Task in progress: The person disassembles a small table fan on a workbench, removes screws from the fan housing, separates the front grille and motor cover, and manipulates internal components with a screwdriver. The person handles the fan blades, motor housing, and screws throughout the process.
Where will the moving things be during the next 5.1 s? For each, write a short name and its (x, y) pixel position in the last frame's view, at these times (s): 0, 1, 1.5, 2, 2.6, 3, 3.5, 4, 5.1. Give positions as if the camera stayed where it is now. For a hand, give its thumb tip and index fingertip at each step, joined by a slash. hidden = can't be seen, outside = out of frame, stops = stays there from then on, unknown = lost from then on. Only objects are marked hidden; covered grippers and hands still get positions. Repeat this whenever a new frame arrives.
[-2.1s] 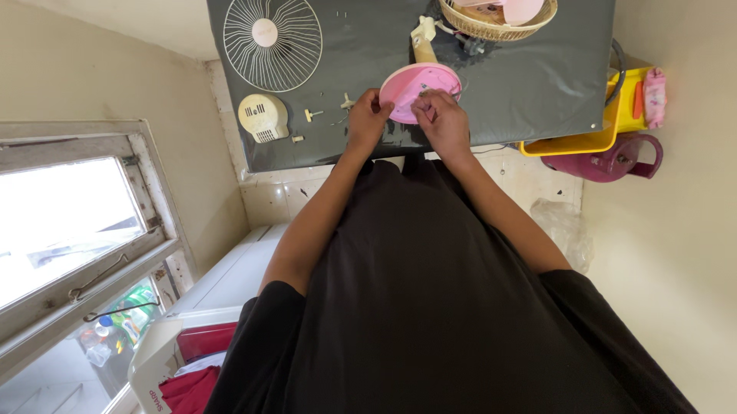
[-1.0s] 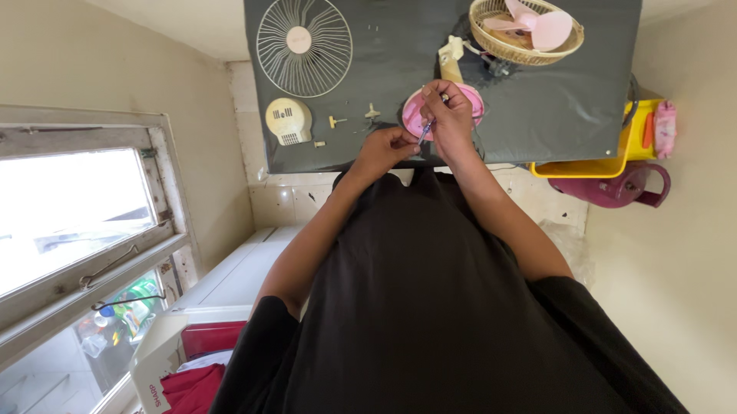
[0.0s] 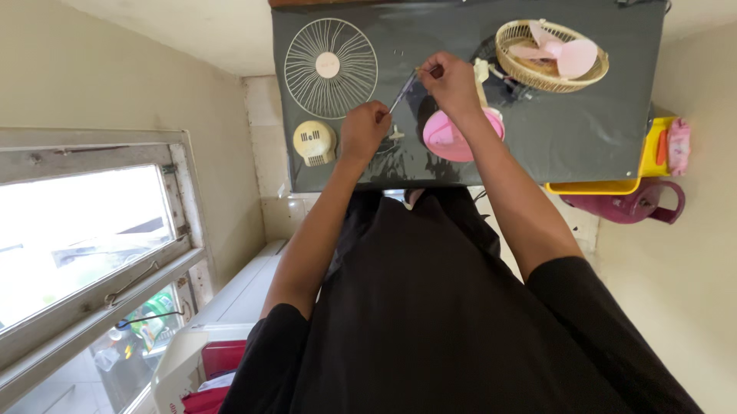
pink round fan base: (462, 133) (462, 133) (462, 133) (462, 133) (462, 137) (464, 139) (467, 156) (477, 177) (443, 93)
blue-handled screwdriver: (402, 93) (387, 84) (386, 84) (386, 93) stops
small metal screw: hidden hidden (416, 55) (409, 70) (409, 70) (409, 70) (409, 70) (409, 70) hidden
left hand: (389, 117)/(385, 112) (384, 95)/(376, 94) (390, 96)/(375, 91) (419, 125)/(417, 108) (433, 133)/(433, 125) (443, 142)/(440, 134) (446, 174)/(444, 166) (450, 186)/(450, 168) (436, 124)/(414, 111)
right hand: (422, 73)/(426, 69) (415, 52)/(416, 49) (426, 51)/(426, 42) (493, 88)/(494, 84) (508, 152)/(518, 142) (515, 150)/(518, 143) (528, 169)/(528, 160) (533, 172)/(527, 165) (504, 120)/(507, 91)

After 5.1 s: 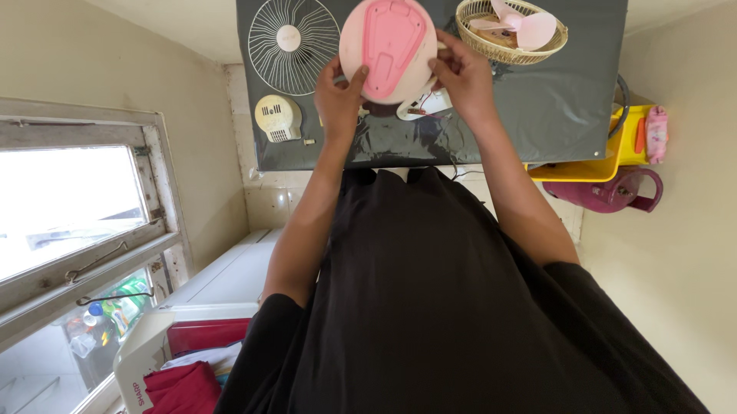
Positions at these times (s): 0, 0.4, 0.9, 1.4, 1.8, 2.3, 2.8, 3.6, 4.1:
pink round fan base: (388, 48) (392, 27) (400, 10) (406, 3) outside outside (406, 1) (414, 28) (414, 28)
cream fan stand housing: (424, 103) (424, 103) (424, 103) (424, 103) (424, 103) (424, 103) (424, 103) (430, 91) (452, 93)
left hand: (366, 68)/(348, 57) (362, 55)/(352, 34) (374, 51)/(361, 22) (379, 62)/(368, 32) (385, 57)/(371, 19) (385, 53)/(372, 9) (384, 55)/(372, 18) (402, 109)/(404, 88) (432, 123)/(432, 99)
right hand: (433, 63)/(434, 32) (433, 36)/(434, 10) (422, 24)/outside (421, 19)/outside (422, 17)/outside (420, 19)/outside (416, 20)/outside (448, 99)/(450, 77) (481, 77)/(481, 62)

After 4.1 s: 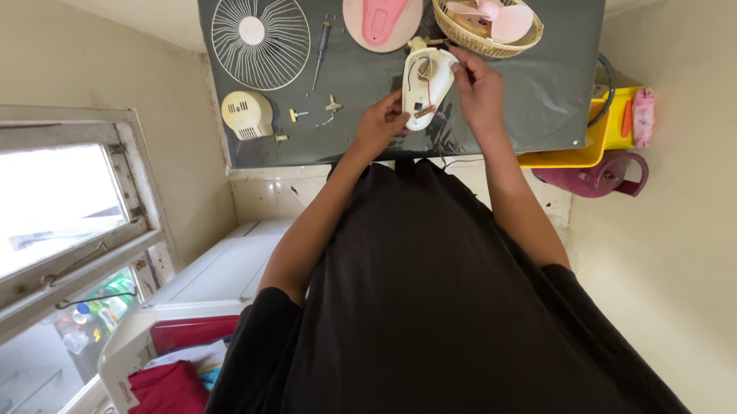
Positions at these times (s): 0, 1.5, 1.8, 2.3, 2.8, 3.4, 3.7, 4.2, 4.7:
right hand: (455, 67)/(453, 51) (439, 104)/(439, 95) (433, 97)/(430, 88) (428, 97)/(427, 85) (429, 98)/(425, 87) (428, 97)/(425, 86) (431, 97)/(425, 81) (441, 100)/(435, 86) (434, 106)/(436, 93)

